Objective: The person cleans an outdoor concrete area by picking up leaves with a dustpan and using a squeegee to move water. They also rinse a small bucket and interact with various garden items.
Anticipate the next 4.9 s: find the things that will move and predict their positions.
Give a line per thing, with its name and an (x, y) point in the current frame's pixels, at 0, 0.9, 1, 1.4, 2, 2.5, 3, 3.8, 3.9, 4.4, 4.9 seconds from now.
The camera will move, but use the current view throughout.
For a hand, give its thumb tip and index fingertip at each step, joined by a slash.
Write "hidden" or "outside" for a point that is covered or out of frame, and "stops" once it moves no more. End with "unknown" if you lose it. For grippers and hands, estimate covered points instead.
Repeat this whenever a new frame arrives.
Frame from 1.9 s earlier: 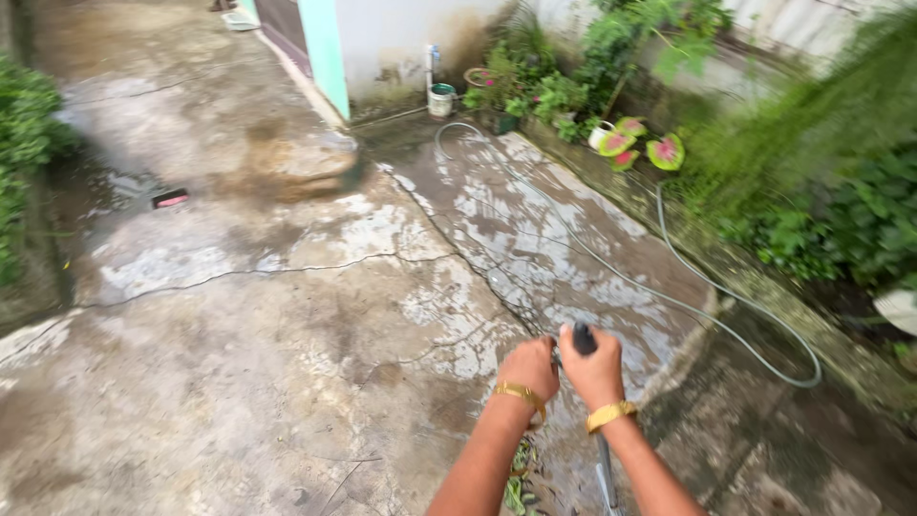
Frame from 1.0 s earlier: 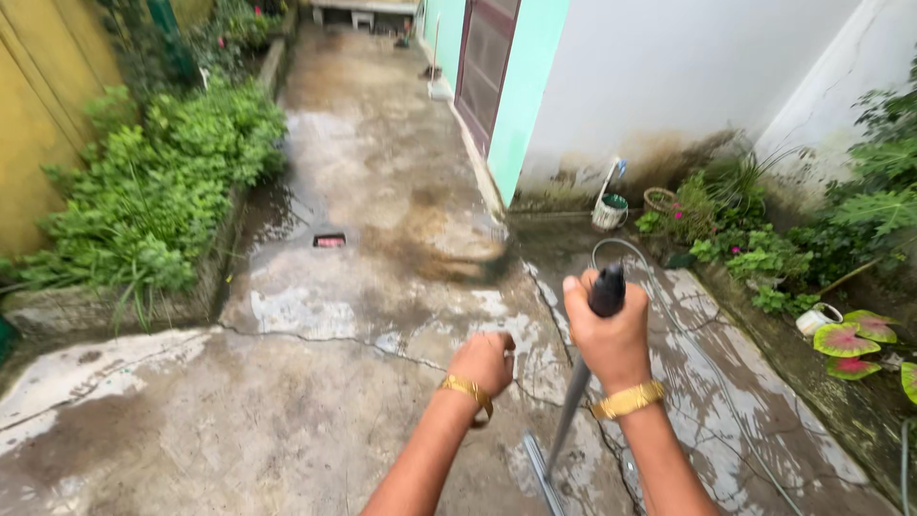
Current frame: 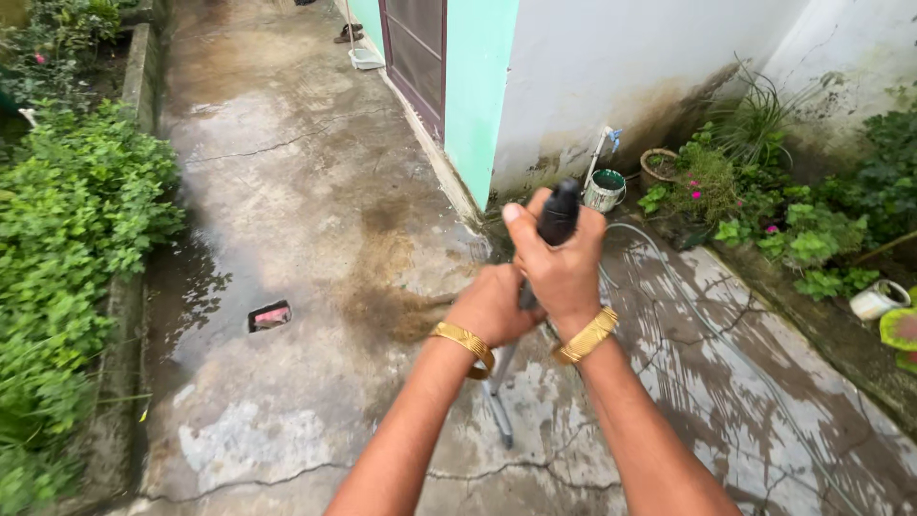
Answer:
long-handled grey floor brush with black grip: (526, 298) (404, 120) (397, 100) (382, 54) outside outside outside outside outside outside outside
left hand: (544, 309)/(537, 281) (420, 144)/(410, 137) (414, 125)/(404, 120) (395, 80)/(389, 75) (371, 18)/(371, 10) outside outside outside outside outside outside
right hand: (511, 209)/(526, 241) (383, 58)/(402, 78) (379, 38)/(396, 58) outside/(374, 17) outside outside outside outside outside outside outside

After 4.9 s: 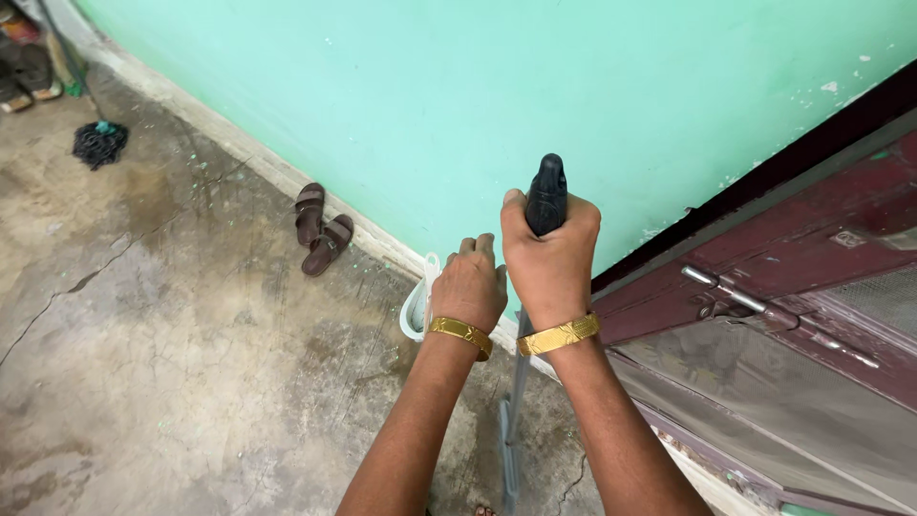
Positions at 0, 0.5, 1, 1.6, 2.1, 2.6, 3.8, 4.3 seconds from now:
long-handled grey floor brush with black grip: (526, 330) (519, 284) (529, 296) (606, 354) outside outside hidden hidden
white long-handled dustpan: (418, 310) (428, 327) (448, 313) (487, 346) (639, 484) outside outside outside
left hand: (500, 273)/(487, 241) (477, 310)/(473, 294) (518, 318)/(509, 301) (577, 377)/(574, 354) outside outside outside unknown
right hand: (513, 193)/(527, 237) (494, 276)/(500, 300) (510, 275)/(510, 304) (593, 329)/(584, 349) outside outside unknown

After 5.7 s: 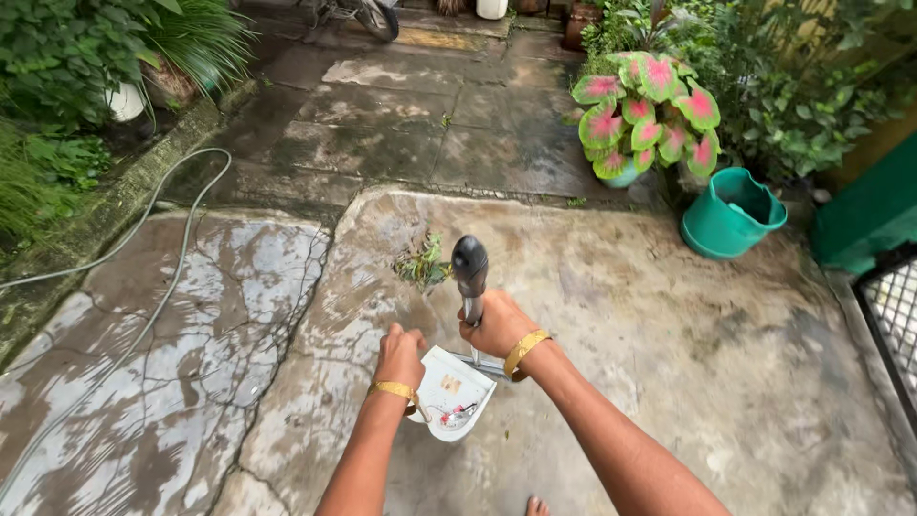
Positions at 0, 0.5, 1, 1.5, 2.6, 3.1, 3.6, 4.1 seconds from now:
long-handled grey floor brush with black grip: (473, 312) (498, 290) (502, 255) (486, 267) (486, 300) (494, 287) (491, 287) (480, 292)
white long-handled dustpan: (450, 393) (467, 390) (456, 406) (460, 408) (504, 371) (508, 372) (505, 389) (491, 395)
pile of green leaves: (423, 264) (423, 264) (423, 264) (423, 264) (533, 218) (538, 205) (527, 221) (504, 246)
left hand: (409, 361)/(422, 346) (423, 369)/(433, 357) (434, 387)/(437, 372) (482, 404)/(472, 375) (486, 391)/(464, 393) (487, 380)/(474, 385) (484, 388)/(474, 400) (474, 388)/(449, 390)
right hand: (466, 324)/(466, 318) (490, 304)/(486, 301) (493, 271)/(490, 269) (489, 280)/(489, 272) (491, 291)/(491, 287) (500, 285)/(495, 278) (495, 288)/(500, 291) (481, 296)/(479, 293)

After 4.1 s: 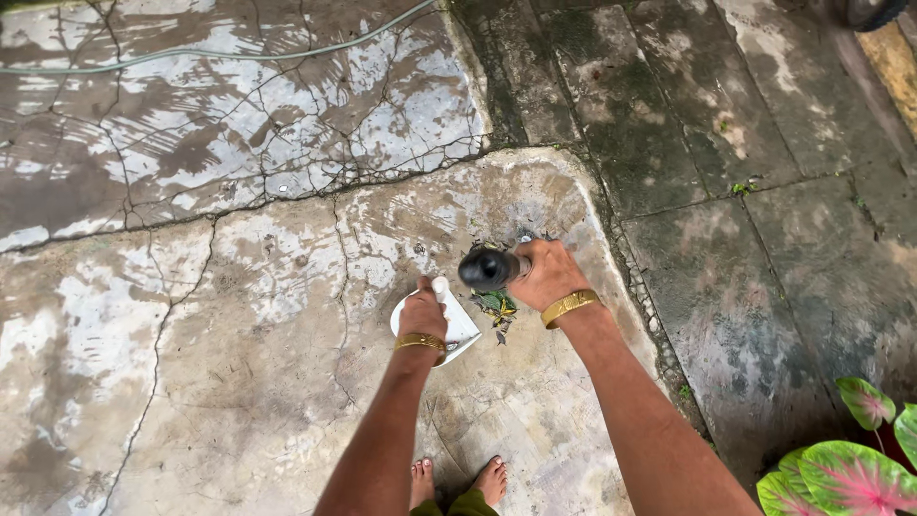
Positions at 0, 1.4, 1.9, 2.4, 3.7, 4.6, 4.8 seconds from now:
long-handled grey floor brush with black grip: (513, 267) (524, 183) (493, 281) (565, 191) (541, 157) (593, 148) (667, 163)
white long-handled dustpan: (441, 324) (430, 312) (433, 302) (442, 301) (546, 266) (597, 265) (645, 284)
pile of green leaves: (493, 298) (442, 310) (452, 308) (451, 302) (556, 262) (609, 272) (660, 295)
left hand: (439, 305)/(426, 284) (440, 291)/(425, 271) (445, 289)/(429, 270) (427, 294)/(421, 275) (554, 228)/(551, 179) (624, 206)/(617, 179) (691, 198)/(680, 193)
right hand: (508, 271)/(514, 266) (494, 209)/(500, 216) (480, 300)/(478, 282) (531, 211)/(536, 208) (534, 161)/(542, 159) (609, 209)/(613, 196) (669, 214)/(674, 206)

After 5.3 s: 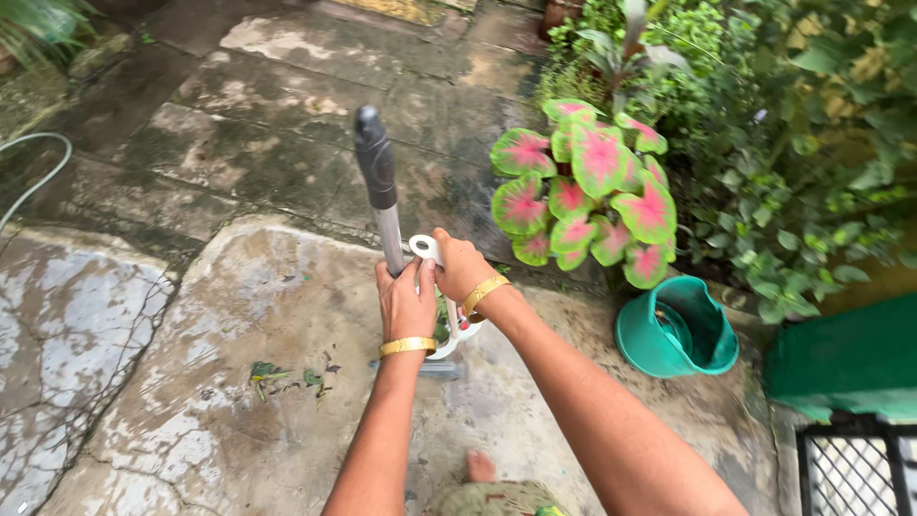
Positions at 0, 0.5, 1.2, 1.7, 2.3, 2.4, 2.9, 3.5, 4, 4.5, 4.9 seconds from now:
long-handled grey floor brush with black grip: (394, 261) (438, 223) (532, 218) (527, 193) (516, 257) (518, 262) (594, 250) (538, 243) (554, 259) (491, 224) (365, 226)
white long-handled dustpan: (447, 322) (483, 307) (523, 285) (611, 256) (674, 316) (684, 324) (745, 314) (689, 276) (673, 327) (585, 328) (455, 351)
pile of green leaves: (441, 324) (455, 310) (475, 290) (565, 282) (621, 338) (628, 341) (601, 349) (601, 349) (601, 349) (601, 349) hidden
left hand: (430, 265)/(421, 254) (470, 232)/(476, 238) (552, 242)/(551, 229) (550, 208)/(540, 199) (556, 281)/(541, 274) (560, 293)/(544, 275) (621, 293)/(617, 273) (574, 271)/(564, 257) (581, 292)/(575, 269) (541, 246)/(525, 239) (414, 245)/(382, 234)
right hand: (432, 265)/(435, 239) (471, 234)/(483, 216) (585, 198)/(592, 176) (606, 134)/(604, 110) (559, 283)/(565, 267) (575, 280)/(580, 265) (646, 295)/(648, 247) (569, 267)/(570, 254) (611, 279)/(603, 240) (539, 232)/(522, 195) (380, 272)/(360, 255)

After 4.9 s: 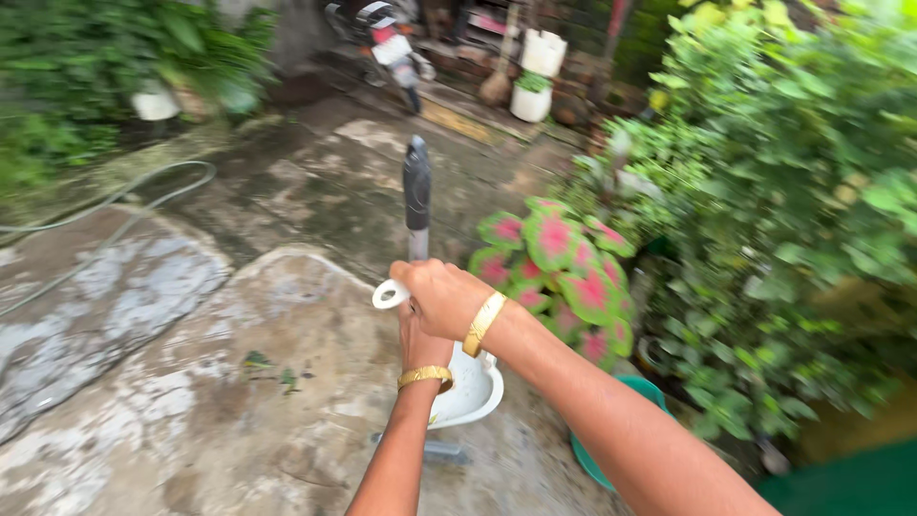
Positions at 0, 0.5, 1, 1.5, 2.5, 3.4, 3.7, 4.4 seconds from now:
long-handled grey floor brush with black grip: (418, 272) (365, 289) (337, 242) (334, 261) (395, 324) (371, 351) (371, 367) (315, 373)
white long-handled dustpan: (461, 387) (346, 386) (374, 406) (390, 383) (302, 500) (303, 506) (316, 513) (336, 495)
left hand: (452, 296)/(430, 284) (395, 306)/(387, 303) (364, 320)/(359, 316) (372, 343)/(349, 322) (317, 494)/(320, 475) outside/(273, 493) (306, 509)/(267, 509) (314, 505)/(297, 475)
right hand: (420, 303)/(409, 285) (354, 250)/(394, 252) (318, 250)/(346, 252) (314, 233)/(339, 232) (392, 307)/(407, 302) (360, 354)/(366, 354) (366, 379)/(371, 378) (310, 383)/(325, 385)

